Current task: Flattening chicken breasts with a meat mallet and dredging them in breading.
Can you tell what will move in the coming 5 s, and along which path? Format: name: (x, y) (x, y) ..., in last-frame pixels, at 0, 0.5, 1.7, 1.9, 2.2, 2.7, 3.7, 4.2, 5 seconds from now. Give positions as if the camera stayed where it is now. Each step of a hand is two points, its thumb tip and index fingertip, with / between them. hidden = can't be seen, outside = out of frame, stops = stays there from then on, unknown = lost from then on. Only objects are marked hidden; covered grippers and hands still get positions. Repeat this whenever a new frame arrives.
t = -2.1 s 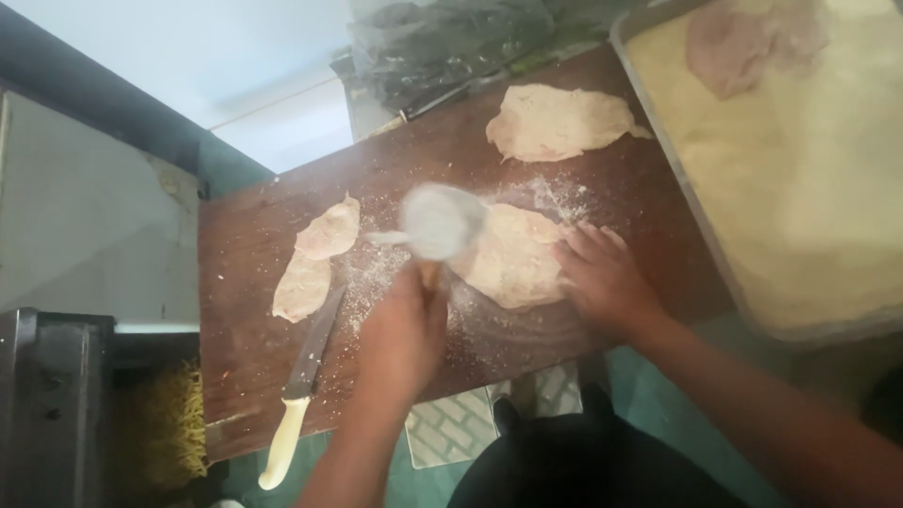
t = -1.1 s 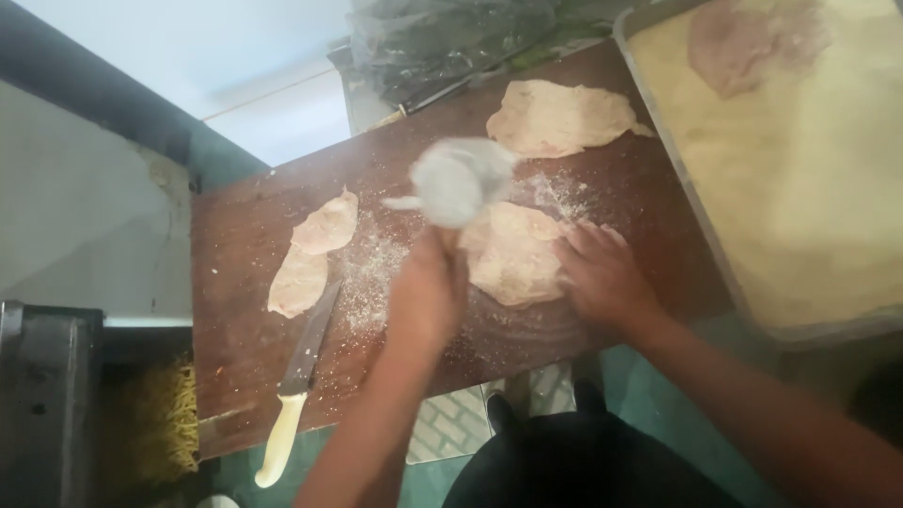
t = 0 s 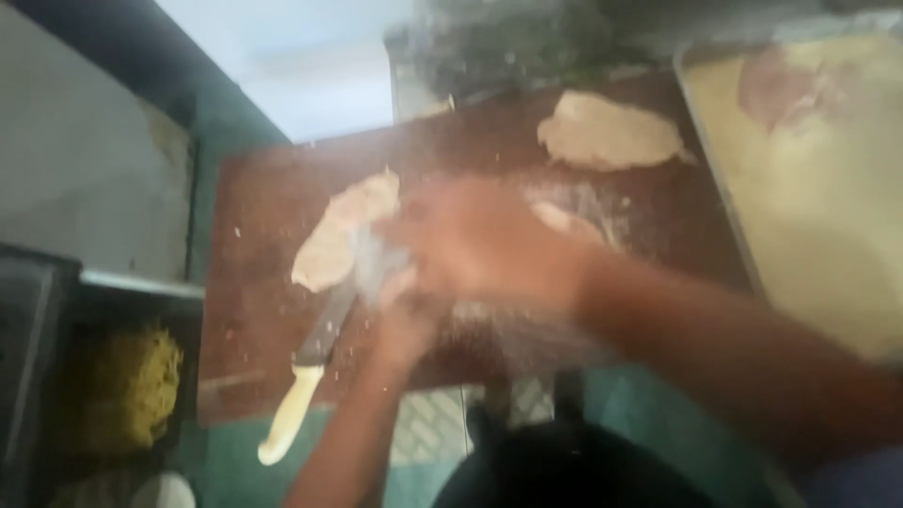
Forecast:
meat mallet with wooden handle: (381, 271) (541, 231) (521, 265) (496, 242) (490, 210) (497, 250) (443, 296) (432, 294) (417, 291)
flattened breaded chicken cutlet: (562, 223) (572, 275) (562, 256) (557, 254) (550, 255) (550, 262) (725, 146) (836, 219) outside
left hand: (462, 274)/(458, 272) (530, 274)/(507, 270) (518, 310)/(497, 303) (507, 286)/(480, 285) (500, 259)/(479, 255) (503, 286)/(484, 286) (458, 331)/(459, 327) unknown
right hand: (416, 270)/(398, 227) (609, 307)/(605, 273) (602, 297)/(594, 289) (591, 302)/(586, 295) (585, 297)/(585, 296) (582, 296)/(579, 294) (809, 72)/(803, 59) outside outside

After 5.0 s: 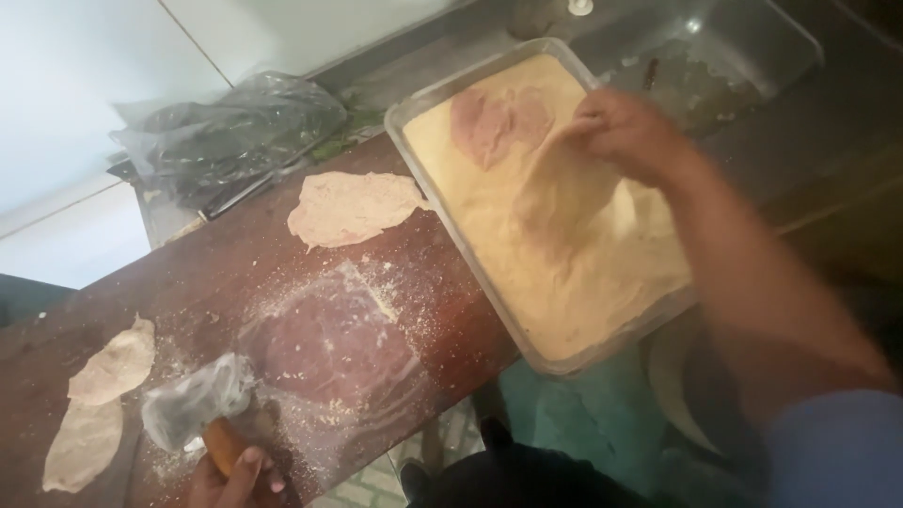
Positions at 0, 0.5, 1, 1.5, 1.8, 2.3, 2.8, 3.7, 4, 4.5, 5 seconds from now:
meat mallet with wooden handle: (213, 426) (216, 426) (217, 438) (167, 483) (231, 385) (293, 321) (357, 351) (341, 407) (253, 387) (219, 362) (181, 330)
flattened breaded chicken cutlet: (564, 190) (556, 219) (464, 178) (314, 348) (320, 358) (330, 359) (310, 355) (310, 355) (325, 361) (314, 363) (307, 365)
left hand: (253, 458)/(252, 440) (253, 460)/(254, 450) (248, 461)/(240, 444) (201, 499)/(198, 495) (260, 430)/(239, 418) (312, 369)/(292, 364) (364, 400)/(345, 396) (333, 458)/(323, 442) (272, 441)/(247, 433) (244, 408)/(230, 402) (205, 372)/(187, 361)
right hand: (588, 146)/(581, 130) (561, 262)/(576, 248) (482, 132)/(467, 94) (370, 356)/(358, 348) (386, 402)/(363, 372) (384, 413)/(364, 365) (418, 375)/(400, 296) (402, 372)/(390, 308) (379, 397)/(369, 354) stops

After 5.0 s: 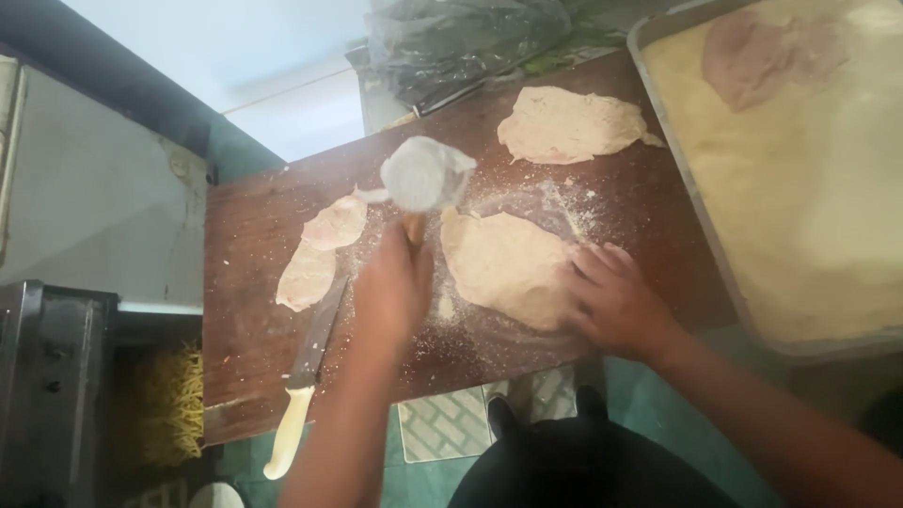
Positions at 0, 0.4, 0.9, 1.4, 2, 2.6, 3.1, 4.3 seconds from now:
meat mallet with wooden handle: (419, 202) (437, 263) (479, 302) (548, 325) (527, 267) (535, 296) (551, 278) (399, 258)
left hand: (433, 244)/(413, 232) (452, 306)/(435, 297) (472, 351)/(463, 330) (536, 352)/(516, 367) (532, 307)/(511, 300) (525, 345)/(507, 339) (552, 327)/(527, 315) (418, 300)/(404, 292)
right hand: (554, 315)/(556, 278) (558, 310)/(559, 274) (570, 308)/(565, 269) (604, 298)/(583, 248) (597, 291)/(595, 234) (594, 289)/(594, 232) (594, 292)/(606, 229) (551, 277)/(542, 241)

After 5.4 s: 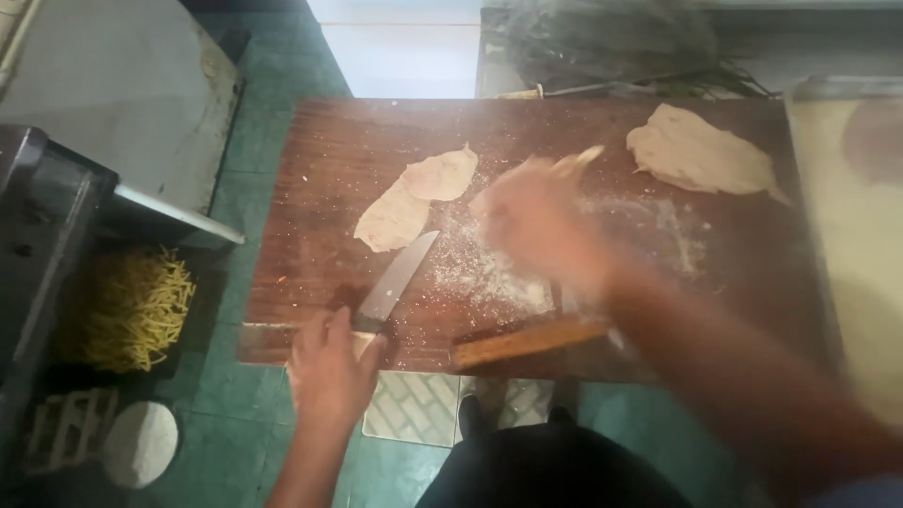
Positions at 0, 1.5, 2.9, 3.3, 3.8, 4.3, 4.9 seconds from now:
meat mallet with wooden handle: (564, 334) (564, 334) (509, 327) (610, 240) (617, 304) (540, 277) (520, 277)
knife with cream handle: (372, 313) (430, 274) (347, 295) stops
flattened breaded chicken cutlet: (543, 181) (471, 249) (622, 260) (664, 271) (663, 259) (630, 256) (700, 139)
left hand: (379, 345)/(341, 312) (419, 332)/(421, 276) (494, 388)/(481, 352) (597, 301)/(567, 272) (592, 356)/(579, 324) (527, 318)/(510, 298) (509, 316)/(487, 284)
right hand: (503, 217)/(508, 242) (491, 217)/(479, 201) (665, 322)/(653, 317) (681, 353)/(660, 315) (686, 343)/(692, 327) (676, 298)/(657, 277) (769, 149)/(758, 158)

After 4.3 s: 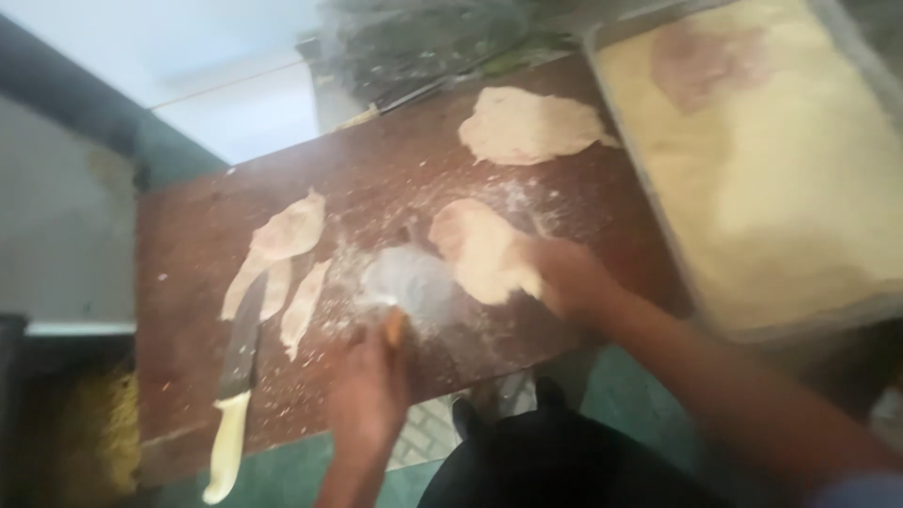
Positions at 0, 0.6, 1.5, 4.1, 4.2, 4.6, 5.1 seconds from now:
meat mallet with wooden handle: (402, 303) (396, 303) (376, 311) (428, 321) stops
knife with cream handle: (236, 384) (236, 384) (236, 384) (242, 358) (233, 367) (267, 355) (265, 317)
flattened breaded chicken cutlet: (487, 251) (516, 119) (528, 120) stops
pink chicken breast fillet: (708, 66) (708, 66) (714, 59) hidden (536, 113) (357, 273) (368, 264)
left hand: (400, 347)/(385, 331) (397, 346)/(367, 322) (379, 297)/(368, 280) (287, 372)/(236, 355) (264, 390)/(226, 371) (277, 390)/(296, 372) (286, 374)/(280, 323)
right hand: (532, 281)/(510, 267) (564, 114)/(563, 124) (745, 41)/(755, 6) unknown

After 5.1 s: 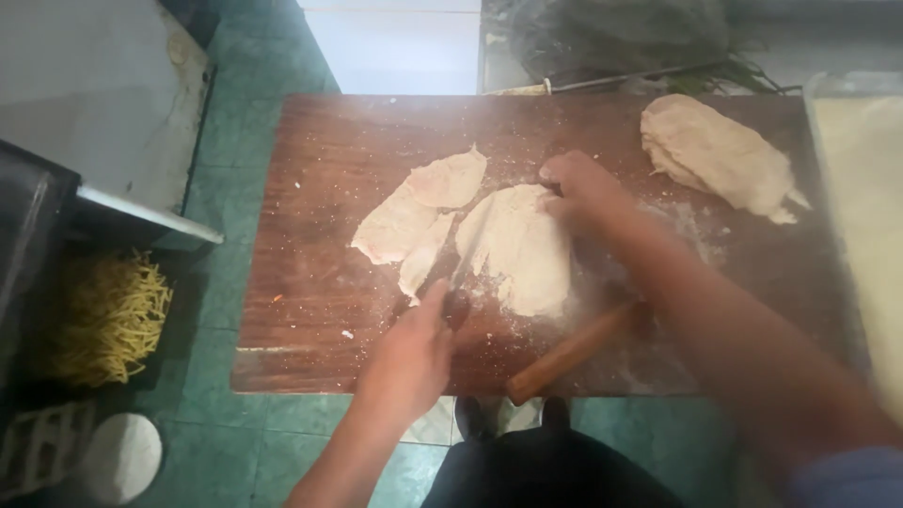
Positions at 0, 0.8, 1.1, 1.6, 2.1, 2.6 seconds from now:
knife with cream handle: (459, 275) (512, 231) (515, 222) (476, 244) (469, 280) (423, 274)
pink chicken breast fillet: (522, 247) (527, 258) (527, 259) (529, 262) (547, 233) (725, 209)
left hand: (443, 338)/(441, 282) (494, 287)/(499, 245) (497, 274)/(505, 236) (466, 299)/(462, 251) (443, 346)/(455, 291) (426, 325)/(424, 276)
right hand: (549, 205)/(545, 188) (540, 232)/(533, 214) (536, 232)/(531, 211) (536, 230)/(532, 202) (582, 210)/(573, 188) (773, 183)/(758, 160)

